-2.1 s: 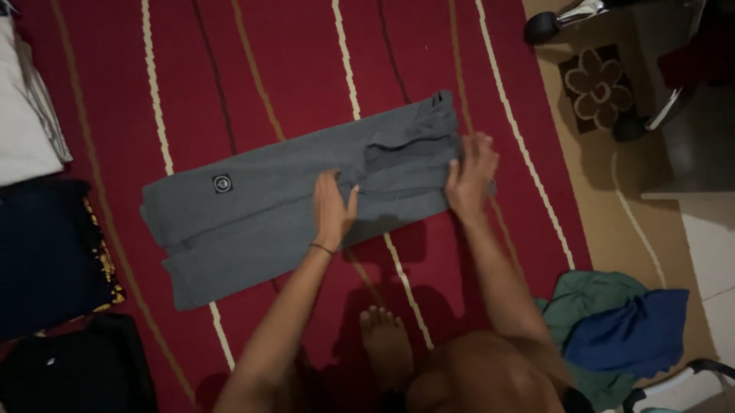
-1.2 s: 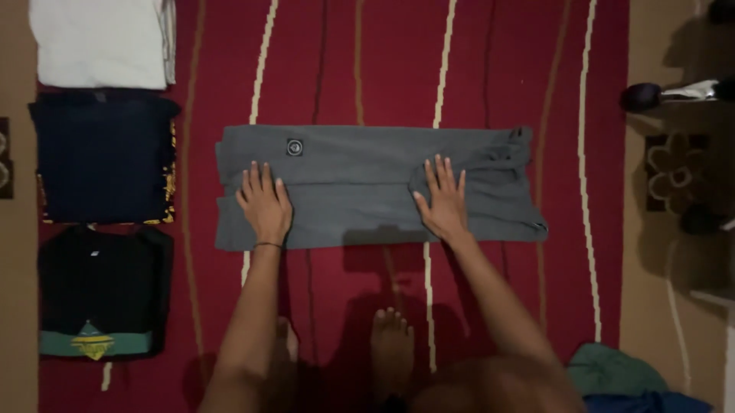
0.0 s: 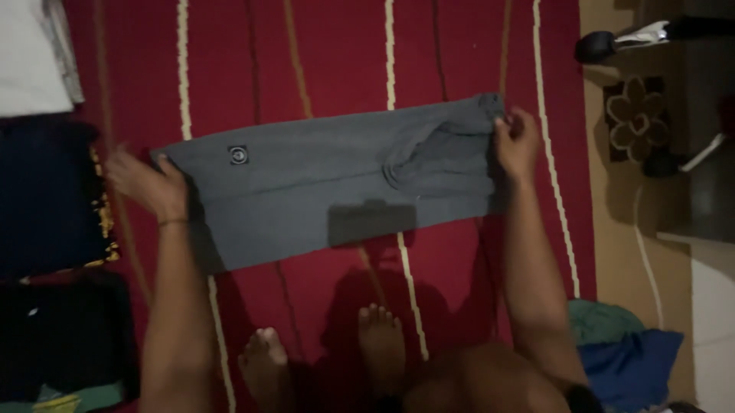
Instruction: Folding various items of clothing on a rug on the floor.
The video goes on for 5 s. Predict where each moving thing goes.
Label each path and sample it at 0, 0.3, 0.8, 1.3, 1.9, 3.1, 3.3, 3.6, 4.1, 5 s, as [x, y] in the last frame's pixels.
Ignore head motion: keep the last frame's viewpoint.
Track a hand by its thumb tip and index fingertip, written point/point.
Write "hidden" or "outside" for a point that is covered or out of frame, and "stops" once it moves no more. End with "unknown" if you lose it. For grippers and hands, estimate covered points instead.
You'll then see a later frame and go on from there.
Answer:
gray t-shirt: [339, 181] [322, 182] [342, 180] [337, 181] [337, 181] [312, 201] [316, 200] [320, 191] [345, 196] [369, 198]
left hand: [161, 152]/[142, 145] [314, 203]/[304, 185] [320, 202]/[310, 196] [197, 217]/[197, 194] [192, 216]/[158, 218] [185, 259]/[151, 254] [191, 264]/[169, 259] [183, 262]/[171, 252] [283, 252]/[269, 218] [321, 270]/[322, 237]
right hand: [499, 120]/[512, 113] [510, 204]/[512, 196] [508, 182]/[519, 170] [378, 205]/[374, 176] [330, 222]/[320, 201] [206, 203]/[183, 182] [168, 187]/[139, 180] [162, 181]/[130, 157] [303, 144]/[278, 138] [335, 165]/[333, 146]

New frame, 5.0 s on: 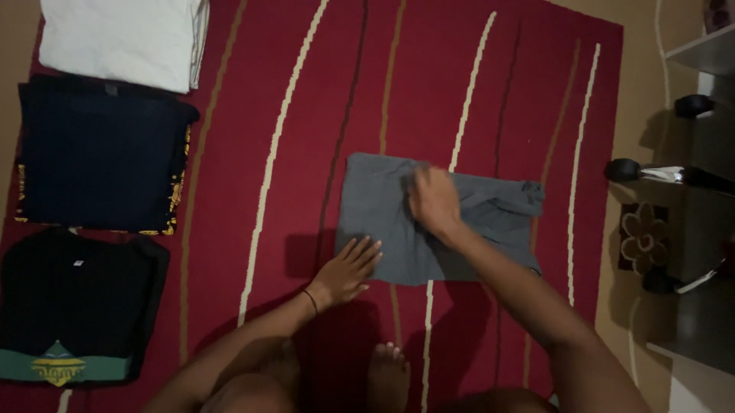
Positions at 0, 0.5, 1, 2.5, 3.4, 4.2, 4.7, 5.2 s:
gray t-shirt: [436, 227] [435, 224] [458, 224] [518, 227] [476, 220] [471, 209] [379, 133] [323, 57]
left hand: [370, 285]/[380, 253] [348, 244]/[332, 224] [387, 245]/[385, 236] [516, 238]/[495, 203] [447, 238]/[434, 215] [448, 190]/[440, 189] [330, 144]/[339, 129] [236, 38]/[249, 13]
right hand: [413, 191]/[417, 174] [398, 190]/[409, 175] [371, 201]/[383, 186] [539, 207]/[559, 204] [549, 219]/[527, 221] [525, 207]/[524, 197] [470, 135]/[461, 112] [408, 30]/[398, 13]

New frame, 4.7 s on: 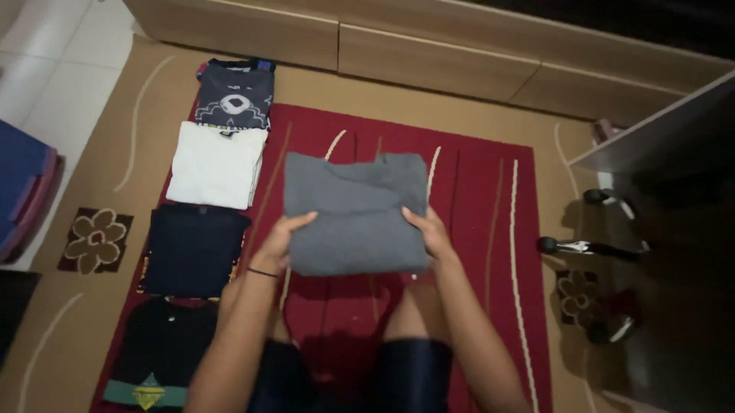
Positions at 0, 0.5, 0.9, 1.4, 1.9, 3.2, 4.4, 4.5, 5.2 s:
gray t-shirt: [356, 215] [320, 170] [282, 148] [226, 89] [227, 105] stops
left hand: [314, 214]/[323, 208] [265, 159]/[273, 147] [231, 119]/[233, 113] [179, 59]/[145, 53] [271, 177]/[258, 153] [314, 134]/[294, 101] [371, 224]/[361, 188] [372, 226]/[363, 191] [451, 279]/[449, 241]
right hand: [404, 210]/[403, 197] [360, 153]/[358, 143] [307, 118]/[309, 110] [255, 72]/[260, 71] [333, 196]/[347, 182] [386, 150]/[403, 125] [444, 245]/[465, 223] [450, 256]/[471, 232] [504, 322]/[533, 306]

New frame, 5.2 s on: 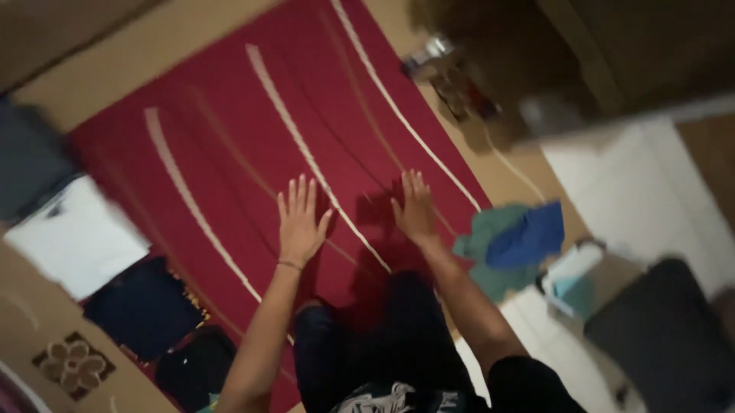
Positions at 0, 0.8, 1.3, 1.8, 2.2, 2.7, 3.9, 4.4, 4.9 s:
blue t-shirt: [526, 235] [526, 235] [551, 248] [540, 246] [534, 247] [501, 222] [196, 209] [201, 216] [209, 211]
left hand: [330, 206]/[309, 177] [520, 242]/[524, 213] [507, 245]/[512, 220] [516, 265]/[530, 235] [508, 269]/[524, 239] [498, 255]/[509, 223] [124, 276]/[97, 276] [127, 282]/[95, 254] [96, 250]/[100, 240]
right hand: [392, 197]/[406, 170] [533, 250]/[556, 242] [540, 248]/[577, 246] [528, 251]/[533, 254] [530, 263]/[528, 259] [515, 223]/[531, 225] [122, 214]/[110, 215] [99, 263]/[85, 238] [130, 218]/[94, 214]

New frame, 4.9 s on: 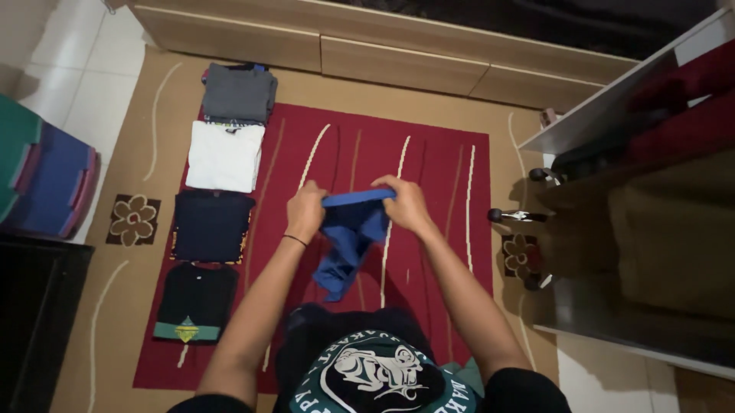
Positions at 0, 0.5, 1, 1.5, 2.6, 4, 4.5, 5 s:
blue t-shirt: [351, 232] [360, 216] [381, 176] [381, 168] [394, 197] [366, 175] [375, 189] [346, 186]
left hand: [322, 203]/[329, 199] [302, 188]/[308, 175] [264, 145]/[270, 138] [271, 118]/[261, 132] [361, 231]/[355, 195] [230, 156]/[238, 145] [213, 151]/[216, 142] [154, 164]/[147, 164]
right hand: [388, 199]/[375, 184] [444, 185]/[430, 171] [495, 159]/[491, 148] [487, 165]/[490, 165] [410, 176]/[402, 174] [512, 157]/[507, 172] [537, 150]/[530, 164] [539, 181]/[534, 187]

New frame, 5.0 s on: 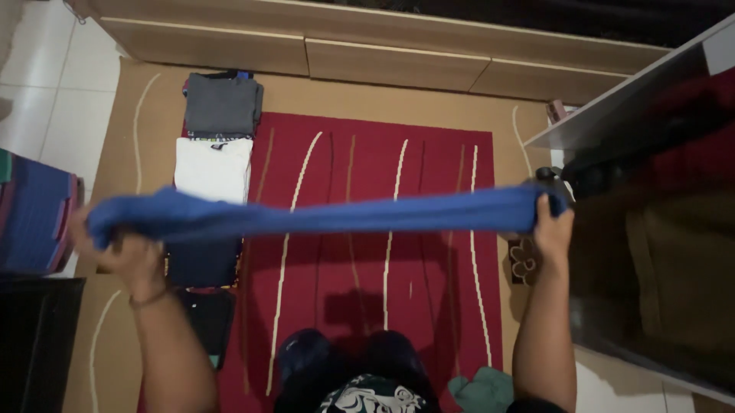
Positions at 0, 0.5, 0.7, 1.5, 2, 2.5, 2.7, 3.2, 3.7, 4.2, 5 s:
blue t-shirt: [333, 216] [342, 227] [353, 190] [342, 195] [344, 193] [337, 163] [349, 158] [356, 161] [347, 178] [359, 95] [352, 196]
left hand: [121, 208]/[113, 210] [169, 139]/[159, 132] [237, 84]/[232, 77] [288, 251]/[250, 245] [258, 240]/[261, 248] [210, 152]/[221, 147] [194, 115]/[197, 105] [140, 117]/[159, 100] [124, 78]/[145, 62] [161, 1]/outside [254, 277]/[249, 275]
right hand: [543, 195]/[536, 201] [520, 188]/[514, 196] [490, 139]/[487, 153] [407, 242]/[426, 240] [431, 246]/[431, 251] [488, 174]/[494, 166] [515, 152]/[529, 140] [561, 148]/[575, 132] [564, 139]/[574, 127] [559, 69]/[566, 55] [462, 249]/[460, 245]

